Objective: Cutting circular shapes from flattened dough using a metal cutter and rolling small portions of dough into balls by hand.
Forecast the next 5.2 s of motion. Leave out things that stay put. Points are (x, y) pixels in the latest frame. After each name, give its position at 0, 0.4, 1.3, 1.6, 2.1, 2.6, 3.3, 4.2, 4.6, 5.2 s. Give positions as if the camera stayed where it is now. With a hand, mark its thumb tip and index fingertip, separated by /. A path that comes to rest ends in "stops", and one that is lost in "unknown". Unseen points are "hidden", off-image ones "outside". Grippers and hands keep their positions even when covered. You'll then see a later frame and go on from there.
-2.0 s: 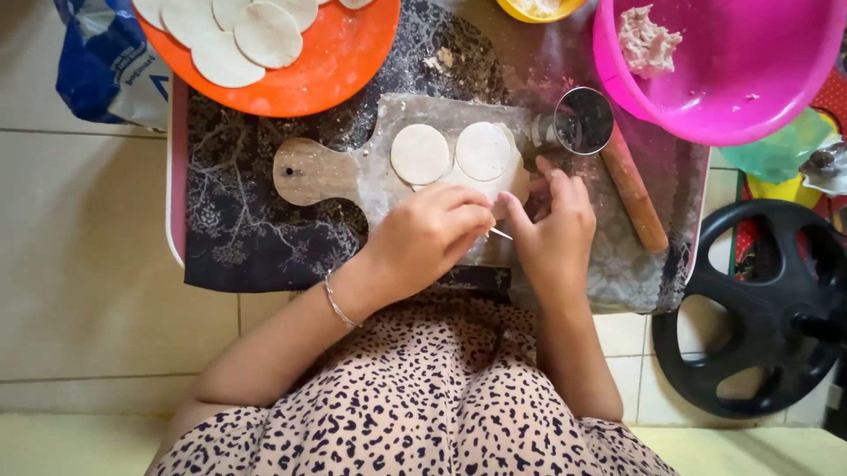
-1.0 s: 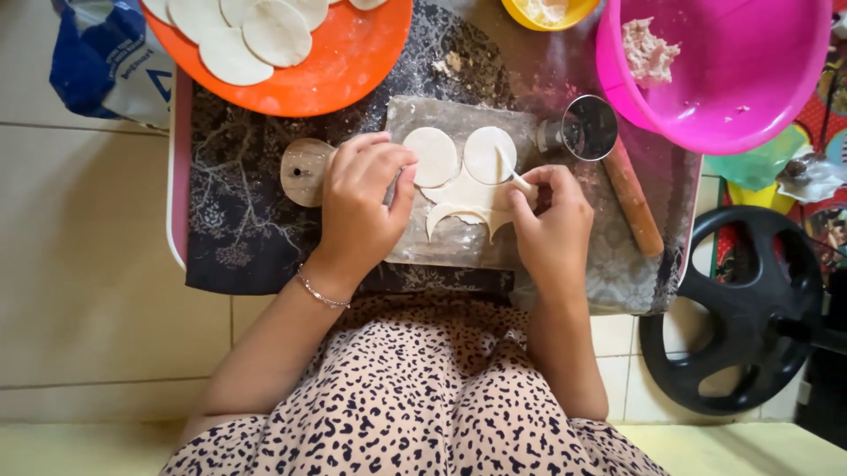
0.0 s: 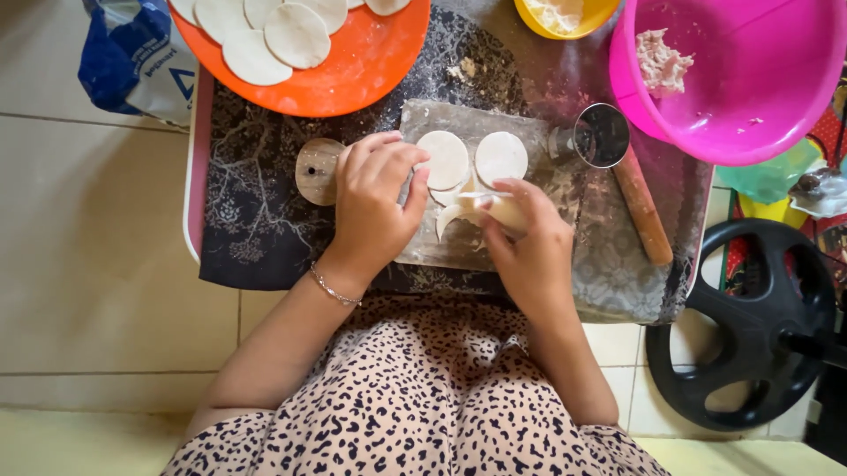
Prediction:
round dough disc: (443, 159) (443, 159) (450, 180) (366, 48) outside outside stops
round dough disc: (502, 159) (502, 159) (502, 159) (502, 159) (502, 159) (502, 159) (507, 161) (515, 171) (356, 79) (306, 64)
leftover dough piece: (482, 209) (509, 222) (527, 226) stops
left hand: (430, 167)/(431, 156) (434, 163)/(426, 139) (448, 159)/(451, 141) (357, 22)/(369, 13) outside (468, 93)/(460, 88) (492, 154)/(496, 129) (503, 164)/(509, 150) (340, 61)/(343, 62) (276, 48)/(262, 27)
right hand: (483, 216)/(496, 186) (543, 231)/(558, 196) (641, 222)/(652, 210) (646, 222)/(656, 210) (643, 223)/(653, 210) (676, 227)/(677, 208) (682, 231)/(680, 217) (679, 230)/(677, 216) (675, 228)/(677, 214) (671, 230)/(671, 214)

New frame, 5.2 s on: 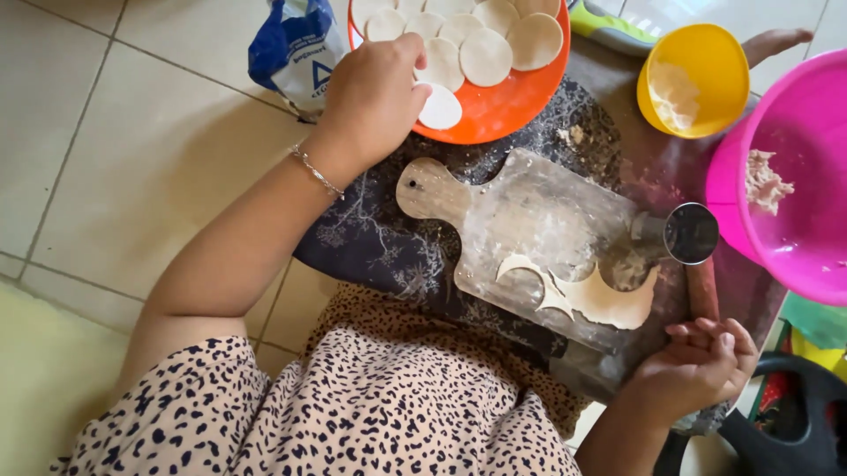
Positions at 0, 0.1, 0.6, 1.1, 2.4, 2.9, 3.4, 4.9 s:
leftover dough piece: (592, 296) (592, 296) (592, 296) (585, 285) (554, 251) (561, 251) (555, 251) (603, 257)
left hand: (418, 87)/(415, 69) (414, 84)/(413, 63) (457, 170)/(459, 159) (518, 263)/(535, 248) (517, 260)/(525, 235) (539, 259)/(538, 236) (532, 255)/(540, 227) (549, 236)/(560, 217)
right hand: (731, 341)/(733, 325) (733, 341)/(734, 324) (595, 325)/(651, 283) (607, 309)/(655, 274) (582, 270)/(576, 270) (579, 253)/(591, 242) (561, 255)/(582, 221) (614, 258)/(602, 237)

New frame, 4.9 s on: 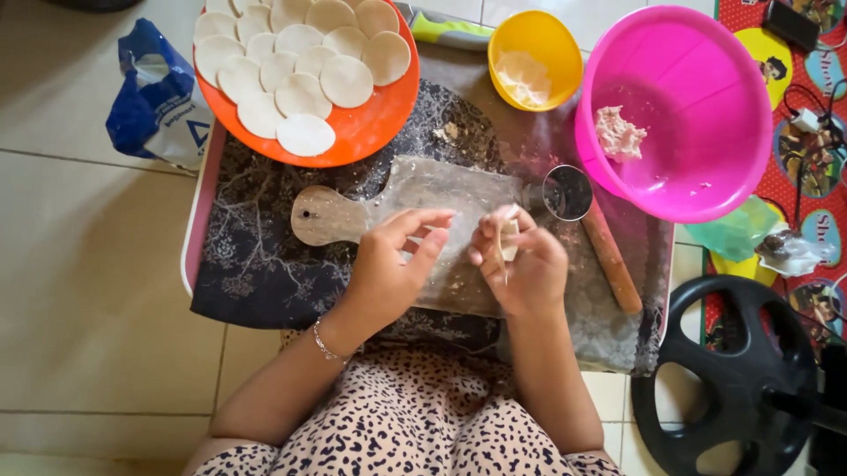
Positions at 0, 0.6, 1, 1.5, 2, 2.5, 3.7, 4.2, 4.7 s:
leftover dough piece: (507, 238) (470, 235) (405, 216) (419, 233) (393, 233) (425, 205) hidden (408, 182) (406, 183)
metal ring cutter: (565, 193) (565, 193) (565, 193) (559, 191) (447, 107) (459, 103) stops
large pink plastic bowl: (675, 114) (675, 114) (675, 114) (675, 114) (675, 114) (675, 114) (675, 114) (675, 114) (699, 108)
left hand: (447, 232)/(454, 213) (505, 260)/(484, 200) (407, 177)/(423, 180) (421, 201)/(452, 215) (368, 168)/(391, 229) (412, 168)/(440, 191) (390, 121)/(389, 185) (421, 136)/(427, 167) (416, 141)/(396, 186)
right hand: (518, 236)/(502, 220) (546, 207)/(461, 192) (535, 264)/(476, 226) (543, 231)/(548, 202) (450, 139)/(452, 131) (527, 174)/(552, 135) (541, 183)/(538, 151) (528, 181)/(531, 159) (684, 98)/(684, 96)

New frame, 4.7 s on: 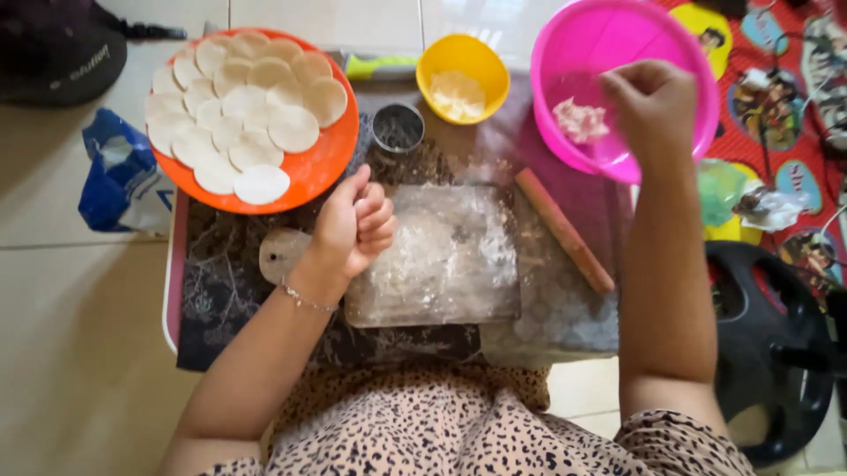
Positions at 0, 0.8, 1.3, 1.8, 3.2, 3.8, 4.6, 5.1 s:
leftover dough piece: (363, 209) (359, 211) (359, 211) hidden (383, 231) (388, 209) (387, 198) (373, 190)
large pink plastic bowl: (625, 90) (619, 90) (594, 105) (601, 112) stops
left hand: (365, 168)/(352, 213) (365, 166)/(360, 206) (365, 164)/(361, 207) (365, 167)/(361, 209) (383, 182)/(410, 188) (392, 170)/(426, 171) (395, 170)/(401, 167) (358, 133)/(370, 192)
right hand: (611, 83)/(612, 81) (572, 159)/(584, 162) (547, 196)/(557, 186) (555, 140)/(563, 133) (382, 238)/(382, 202) (389, 213)/(406, 170) (440, 190)/(459, 147) (428, 183)/(439, 148)

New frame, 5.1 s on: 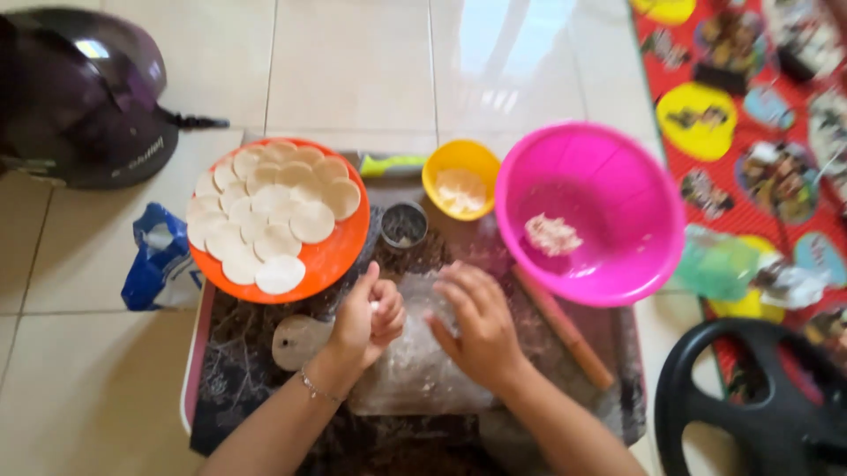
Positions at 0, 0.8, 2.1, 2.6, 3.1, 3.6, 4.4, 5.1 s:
leftover dough piece: (379, 309) (490, 311) hidden (479, 305) (484, 308) (488, 310) (457, 324) (486, 351)
left hand: (368, 259)/(376, 312) (393, 298)/(405, 303) (397, 303)/(409, 313) (394, 301)/(405, 313) (396, 302)/(407, 315) (394, 304)/(404, 320) (423, 331)/(420, 329) (510, 417)/(486, 347)
right hand: (426, 312)/(436, 282) (507, 264)/(491, 306) (509, 266)/(499, 321) (483, 285)/(461, 281) (541, 271)/(515, 323) (482, 283)/(476, 301) (456, 337)/(452, 313) (570, 347)/(582, 328)

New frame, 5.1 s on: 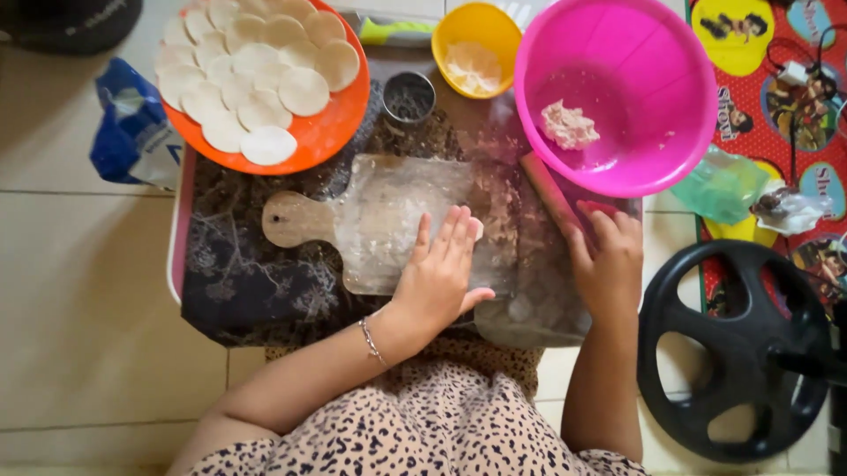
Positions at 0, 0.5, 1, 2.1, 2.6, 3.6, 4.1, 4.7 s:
leftover dough piece: (474, 229) (471, 226) (466, 199) (461, 203) (462, 205) (455, 208) (459, 220) (457, 217)
left hand: (492, 297)/(474, 224) (478, 240)/(473, 186) (471, 210)/(468, 189) (460, 198)/(453, 223) (458, 210)/(453, 224) (455, 211)/(448, 221) (462, 233)/(459, 233) (462, 213)/(460, 222)
right hand: (565, 230)/(581, 210) (566, 236)/(587, 226) (464, 202)/(469, 225) (464, 177)/(468, 218) (471, 179)/(466, 225) (478, 193)/(474, 229) (468, 189)/(473, 233) (470, 192)/(479, 233)

